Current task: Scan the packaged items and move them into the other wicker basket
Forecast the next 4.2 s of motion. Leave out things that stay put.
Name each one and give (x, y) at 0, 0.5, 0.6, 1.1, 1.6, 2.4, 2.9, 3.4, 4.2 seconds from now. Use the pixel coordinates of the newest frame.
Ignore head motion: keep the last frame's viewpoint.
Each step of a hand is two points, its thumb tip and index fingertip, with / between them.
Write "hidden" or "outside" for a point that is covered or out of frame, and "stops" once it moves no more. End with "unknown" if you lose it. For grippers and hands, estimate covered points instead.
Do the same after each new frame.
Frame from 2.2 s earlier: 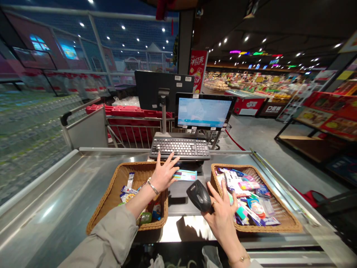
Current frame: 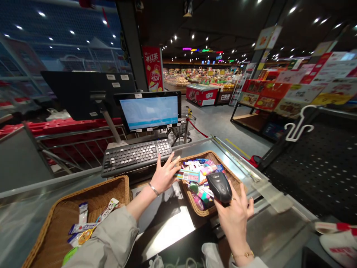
black handheld barcode scanner: (220, 187) (238, 187) (239, 188) (218, 182) (177, 187) (137, 213) (134, 216) (132, 213) (133, 209)
flat light-blue and pink package: (189, 176) (210, 175) (213, 172) (209, 181) stops
left hand: (179, 178)/(182, 168) (202, 180)/(202, 169) (206, 178)/(204, 165) (187, 180)/(183, 166) (147, 196)/(142, 181) (88, 238)/(85, 219) (85, 245)/(87, 226) (88, 241)/(92, 228) (89, 237)/(96, 226)
right hand: (217, 195)/(223, 186) (233, 195)/(237, 193) (233, 196)/(238, 194) (215, 190)/(220, 183) (177, 196)/(179, 188) (142, 222)/(142, 220) (140, 225)/(139, 222) (138, 221)/(138, 219) (140, 217)/(139, 216)

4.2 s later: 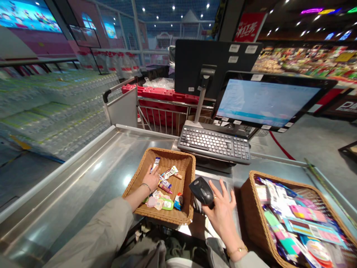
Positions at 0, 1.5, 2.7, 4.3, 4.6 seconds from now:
black handheld barcode scanner: (201, 191) (215, 193) (217, 197) (219, 199) (220, 200)
orange wrapped lollipop: hidden (187, 173) (185, 178) (170, 182) (170, 182)
left hand: (159, 182)/(163, 177) (183, 175)/(190, 168) (186, 178)/(190, 172) (164, 186)/(161, 183) (167, 191)/(163, 187)
right hand: (207, 202)/(206, 201) (220, 205)/(218, 200) (221, 210)/(221, 206) (221, 211)/(221, 207) (223, 212)/(223, 209)

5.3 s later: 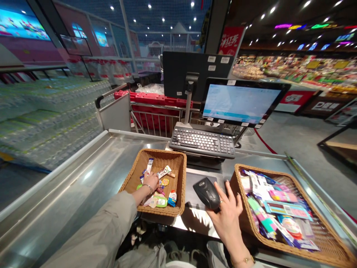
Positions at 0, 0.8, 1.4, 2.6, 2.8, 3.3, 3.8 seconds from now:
black handheld barcode scanner: (207, 193) (208, 190) (211, 190) (212, 191) (212, 191) (217, 194) (221, 195)
orange wrapped lollipop: (165, 182) (179, 170) (193, 165) (196, 166) (197, 165) (201, 165) (202, 164)
left hand: (161, 184)/(157, 185) (170, 168)/(169, 171) (184, 167)/(182, 169) (188, 167)/(184, 169) (189, 166)/(186, 168) (193, 166)/(189, 168) (193, 165)/(190, 167)
right hand: (210, 203)/(210, 200) (214, 202)/(212, 195) (215, 199)/(216, 195) (219, 200)/(218, 197) (220, 200)/(218, 195) (225, 203)/(222, 199) (232, 205)/(227, 201)

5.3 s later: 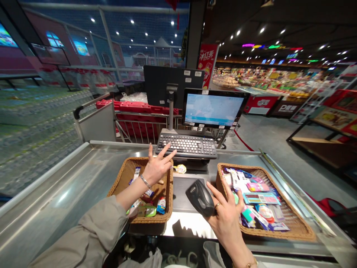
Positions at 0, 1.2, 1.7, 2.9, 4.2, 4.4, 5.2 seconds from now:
black handheld barcode scanner: (200, 197) (200, 199) (207, 197) (248, 208) (262, 207) (252, 203) (193, 195)
orange wrapped lollipop: (181, 169) (180, 170) (185, 170) (219, 178) (274, 189) stops
left hand: (172, 164)/(169, 167) (171, 163)/(168, 167) (177, 163)/(174, 167) (218, 169)/(213, 171) (233, 175)/(236, 170) (224, 178)/(226, 171) (164, 191)/(165, 179)
right hand: (212, 204)/(205, 197) (217, 210)/(205, 198) (221, 209)/(212, 195) (253, 218)/(255, 210) (261, 215)/(265, 214) (253, 211)/(255, 206) (197, 203)/(197, 200)

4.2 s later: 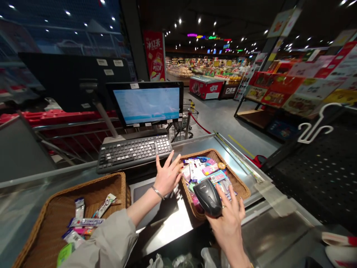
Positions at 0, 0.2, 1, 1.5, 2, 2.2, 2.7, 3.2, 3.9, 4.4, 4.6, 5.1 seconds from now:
black handheld barcode scanner: (208, 197) (199, 197) (144, 214) (126, 222) (125, 221) (125, 221) (128, 218) (133, 215) (135, 214) (137, 212) (138, 212) (143, 209)
small white and pale-yellow candy packet: hidden hidden hidden (90, 261) (90, 261) (90, 261) (92, 250) (98, 223) (100, 225) (95, 211) (96, 207) (108, 197)
left hand: (182, 173)/(184, 166) (173, 180)/(174, 172) (107, 226)/(106, 209) (88, 251)/(92, 226) outside/(92, 250) outside/(89, 255) (85, 254)/(86, 250) (97, 228)/(98, 217) (98, 232)/(97, 223) (91, 221)/(90, 212) (94, 215)/(90, 207) (106, 205)/(102, 196)
right hand: (207, 205)/(211, 201) (200, 205)/(202, 199) (148, 222)/(149, 218) (132, 230)/(134, 227) (128, 229)/(133, 228) (128, 229)/(133, 228) (133, 224)/(136, 225) (138, 221)/(140, 221) (140, 221)/(141, 218) (141, 219)/(142, 215) (142, 219)/(143, 215) (147, 217)/(148, 209)

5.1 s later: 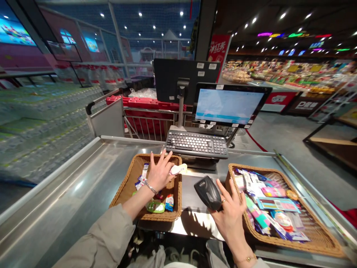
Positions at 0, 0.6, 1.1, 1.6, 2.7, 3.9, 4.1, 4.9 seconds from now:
black handheld barcode scanner: (208, 192) (213, 195) (214, 195) (214, 195) (224, 198) (270, 219) (277, 220) (289, 220)
small white and pale-yellow candy packet: (178, 169) (188, 168) (190, 168) (191, 167) (201, 170) (246, 181) (250, 182) (266, 175)
left hand: (176, 174)/(174, 167) (184, 172)/(183, 165) (186, 172)/(185, 164) (186, 172)/(186, 165) (195, 172)/(195, 166) (234, 185)/(235, 176) (239, 185)/(240, 177) (259, 179)/(260, 168)
right hand: (212, 200)/(213, 194) (218, 203)/(218, 202) (220, 205)/(219, 200) (221, 205)/(220, 200) (231, 207)/(229, 202) (273, 229)/(276, 226) (278, 227)/(281, 225) (288, 227)/(292, 224)

